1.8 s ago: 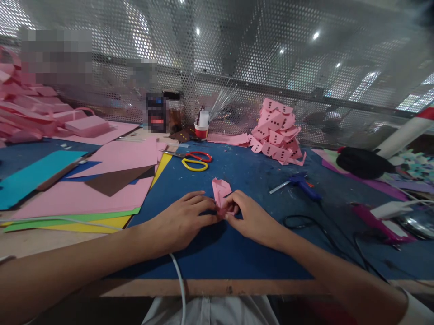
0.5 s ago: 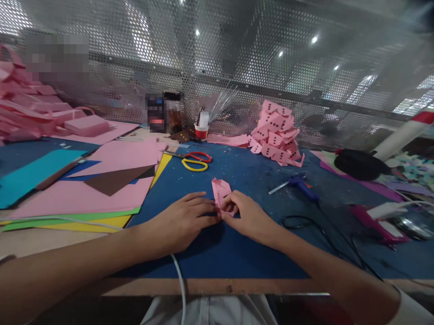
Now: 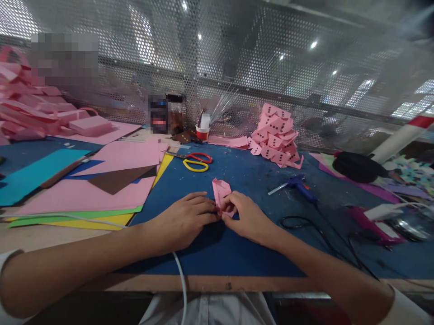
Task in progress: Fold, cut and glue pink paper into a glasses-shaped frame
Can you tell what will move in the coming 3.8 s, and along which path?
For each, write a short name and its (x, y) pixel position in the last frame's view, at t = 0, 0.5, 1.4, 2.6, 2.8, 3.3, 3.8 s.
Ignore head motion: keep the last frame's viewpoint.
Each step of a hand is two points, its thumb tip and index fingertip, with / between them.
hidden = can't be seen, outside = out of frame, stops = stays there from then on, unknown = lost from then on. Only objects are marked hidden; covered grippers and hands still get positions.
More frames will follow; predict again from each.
right hand: (226, 215)/(224, 211) (229, 216)/(224, 210) (227, 213)/(224, 209) (229, 213)/(224, 209) (226, 211)/(224, 208) (232, 216)/(224, 209) (237, 202)/(231, 199)

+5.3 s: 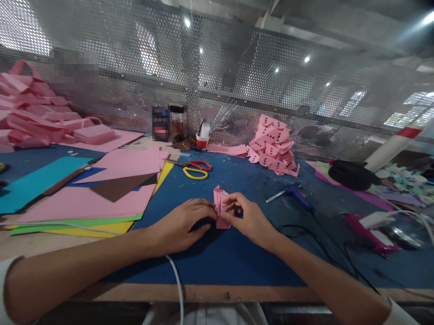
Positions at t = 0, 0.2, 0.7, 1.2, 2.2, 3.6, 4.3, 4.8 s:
pink paper glasses frame: (221, 208) (221, 207) (230, 201) (233, 207) (226, 206) (229, 213) (223, 206) (216, 196)
left hand: (207, 225)/(219, 223) (208, 225)/(219, 223) (211, 211)/(222, 204) (219, 206)/(224, 208) (214, 206)/(220, 204) (219, 221)/(223, 220) (215, 214)/(221, 214) (210, 210)/(223, 207)
right hand: (223, 215)/(224, 204) (222, 217)/(223, 206) (230, 205)/(230, 203) (245, 193)/(240, 191) (252, 181)/(248, 183) (235, 205)/(233, 208) (232, 212)/(230, 207) (234, 209)/(232, 207)

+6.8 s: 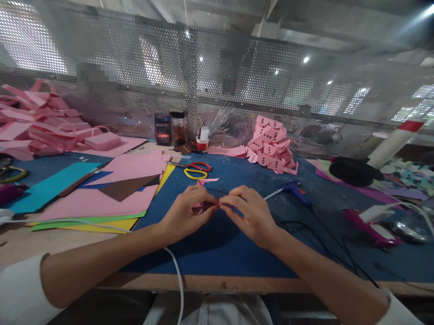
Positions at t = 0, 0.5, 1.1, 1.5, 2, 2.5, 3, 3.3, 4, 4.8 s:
pink paper glasses frame: (200, 202) (202, 198) (205, 192) (204, 191) (204, 191) (205, 198) (207, 201) (205, 208) (202, 211) (200, 234)
left hand: (216, 207)/(217, 207) (216, 207)/(218, 207) (215, 208)/(218, 209) (215, 204)/(215, 206) (215, 206)/(215, 208) (214, 203)/(219, 202) (214, 204)/(220, 203) (205, 184)/(214, 185) (201, 185)/(206, 181) (211, 196)/(216, 191)
right hand: (226, 208)/(221, 202) (226, 208)/(221, 204) (225, 207)/(223, 209) (228, 200)/(223, 207) (222, 204)/(223, 208) (227, 200)/(228, 206) (228, 201)/(230, 206) (229, 200)/(230, 204) (230, 198)/(229, 204) (223, 200)/(223, 199)

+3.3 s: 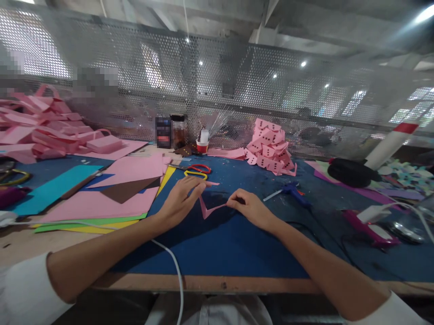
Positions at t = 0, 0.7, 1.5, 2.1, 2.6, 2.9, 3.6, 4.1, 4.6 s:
pink paper glasses frame: (205, 209) (202, 212) (200, 235) (204, 235) (208, 235) (209, 235) (208, 238) stops
left hand: (205, 186)/(213, 187) (201, 186)/(206, 182) (211, 197)/(216, 193) (221, 198)/(223, 197) (221, 198)/(224, 198) (222, 198)/(224, 198) (220, 199)/(223, 200) stops

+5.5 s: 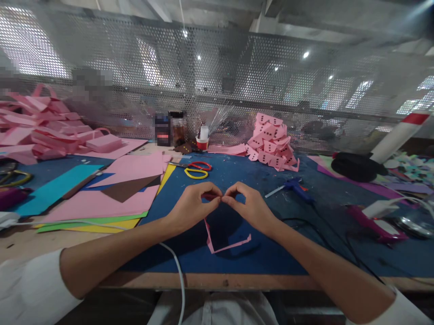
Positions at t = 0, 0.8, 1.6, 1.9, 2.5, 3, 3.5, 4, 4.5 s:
pink paper glasses frame: (209, 237) (209, 237) (209, 237) (209, 238) (206, 234) (205, 233) (206, 233) (206, 234) (210, 226)
left hand: (218, 199)/(223, 199) (218, 199)/(223, 200) (219, 199)/(224, 201) (218, 202)/(224, 202) (220, 198)/(225, 199) (219, 196)/(222, 197) (220, 198)/(223, 200) (219, 199)/(221, 200) (211, 184)/(212, 186)
right hand: (225, 198)/(226, 198) (225, 199)/(226, 198) (226, 199)/(227, 200) (226, 200)/(227, 201) (226, 198)/(227, 199) (228, 194)/(226, 199) (226, 199)/(227, 201) (226, 199)/(224, 198) (234, 195)/(232, 192)

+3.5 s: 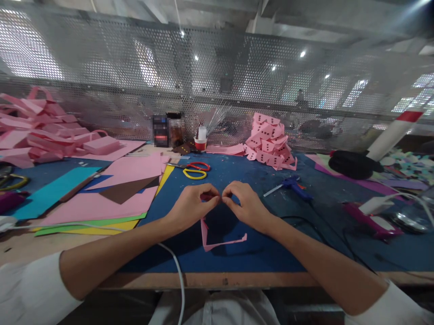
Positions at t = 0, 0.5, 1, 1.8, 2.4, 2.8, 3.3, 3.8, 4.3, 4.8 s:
pink paper glasses frame: (205, 233) (206, 234) (209, 226) (212, 201) (214, 200) stops
left hand: (219, 198)/(221, 200) (217, 199)/(220, 200) (209, 185)/(211, 186) (202, 175)/(206, 180) (200, 176)/(206, 182) (202, 182)/(206, 188) (188, 172)/(194, 172) (170, 172)/(176, 170) (173, 176)/(180, 175) (173, 175)/(180, 176)
right hand: (225, 199)/(225, 201) (224, 198)/(222, 198) (232, 195)/(230, 191) (233, 197)/(230, 198) (236, 186)/(236, 190) (233, 195)/(233, 198) (237, 185)/(236, 192) (237, 183)/(235, 186) (197, 171)/(198, 168) (198, 169)/(199, 163)

